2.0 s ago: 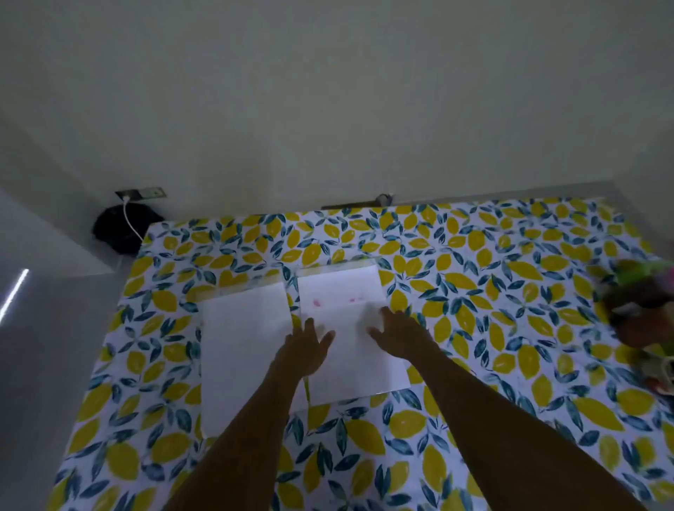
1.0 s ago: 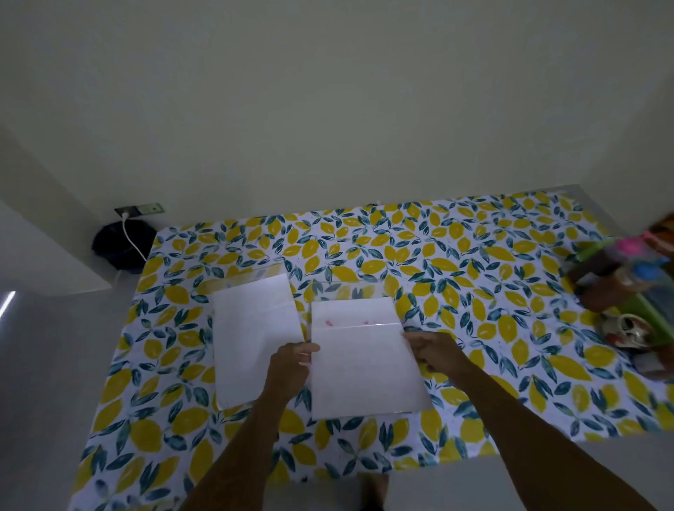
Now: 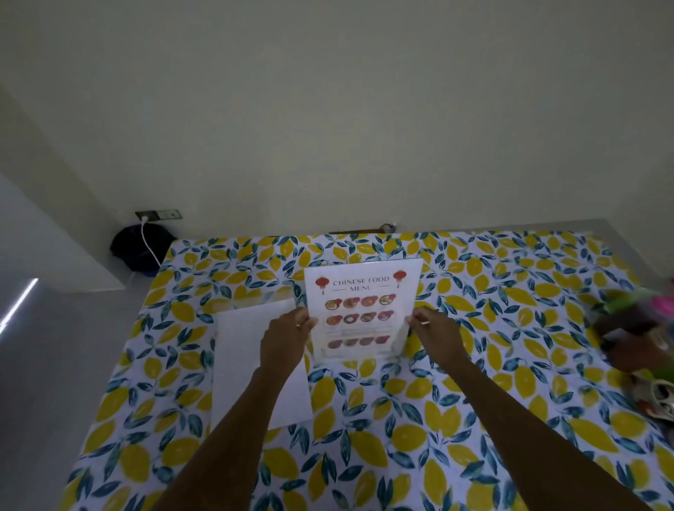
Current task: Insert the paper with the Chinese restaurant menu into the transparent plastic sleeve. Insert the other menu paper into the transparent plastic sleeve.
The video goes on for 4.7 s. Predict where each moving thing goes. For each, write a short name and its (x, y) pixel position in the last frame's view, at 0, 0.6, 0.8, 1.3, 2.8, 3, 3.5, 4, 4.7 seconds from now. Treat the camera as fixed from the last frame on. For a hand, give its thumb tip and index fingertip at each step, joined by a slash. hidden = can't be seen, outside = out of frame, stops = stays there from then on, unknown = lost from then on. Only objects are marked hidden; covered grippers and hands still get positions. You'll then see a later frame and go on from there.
Thai food menu in clear stand: (256, 360) (256, 360) (256, 360) (256, 360) (244, 434) (241, 439) (232, 364) (236, 319) (236, 319)
left hand: (313, 317)/(305, 327) (316, 325)/(313, 328) (296, 348)/(286, 343) (213, 374)/(205, 370) (169, 458)/(186, 436) (167, 460)/(183, 440) (178, 376)/(182, 379) (189, 324)/(179, 344) (190, 325)/(179, 342)
right hand: (409, 318)/(411, 324) (403, 316)/(408, 320) (386, 343)/(405, 347) (277, 369)/(291, 362) (297, 417)/(292, 404) (297, 422)/(291, 403) (290, 359)/(295, 371) (289, 320)/(294, 332) (289, 321)/(294, 332)

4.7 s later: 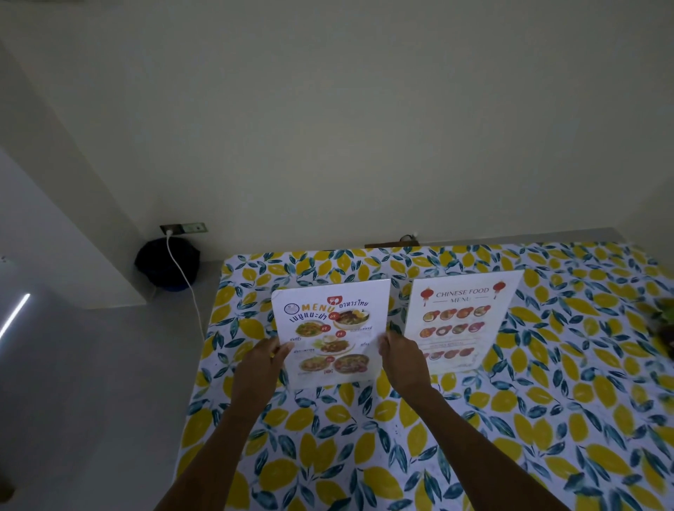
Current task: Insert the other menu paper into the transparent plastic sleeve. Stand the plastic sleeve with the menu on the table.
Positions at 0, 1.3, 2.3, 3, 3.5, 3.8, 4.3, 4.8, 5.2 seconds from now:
Chinese food menu in clear stand: (454, 325) (454, 325) (444, 310) (486, 257) (599, 219) (621, 217) (625, 224) (621, 226) (626, 223)
left hand: (289, 344)/(280, 361) (343, 382)/(319, 364) (420, 325)/(401, 319) (475, 267)/(463, 266) (599, 229)/(585, 220) (624, 223)/(610, 216) (624, 228)/(614, 224) (626, 225)/(603, 227) (638, 221)/(608, 225)
right hand: (384, 337)/(386, 348) (438, 372)/(432, 348) (497, 323)/(496, 328) (542, 262)/(549, 266) (657, 223)/(659, 227) outside outside (668, 235)/(668, 239) outside

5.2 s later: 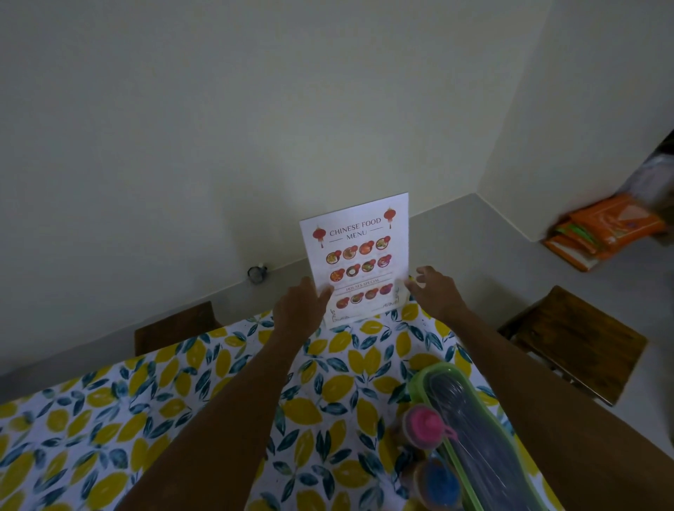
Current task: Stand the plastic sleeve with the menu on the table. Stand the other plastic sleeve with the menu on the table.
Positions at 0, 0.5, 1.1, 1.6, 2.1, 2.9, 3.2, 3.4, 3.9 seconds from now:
left hand: (332, 283)/(312, 290) (335, 315)/(310, 311) outside/(108, 497) outside outside outside outside outside outside
right hand: (406, 281)/(418, 274) (392, 310)/(406, 296) outside/(220, 449) outside outside outside outside outside outside

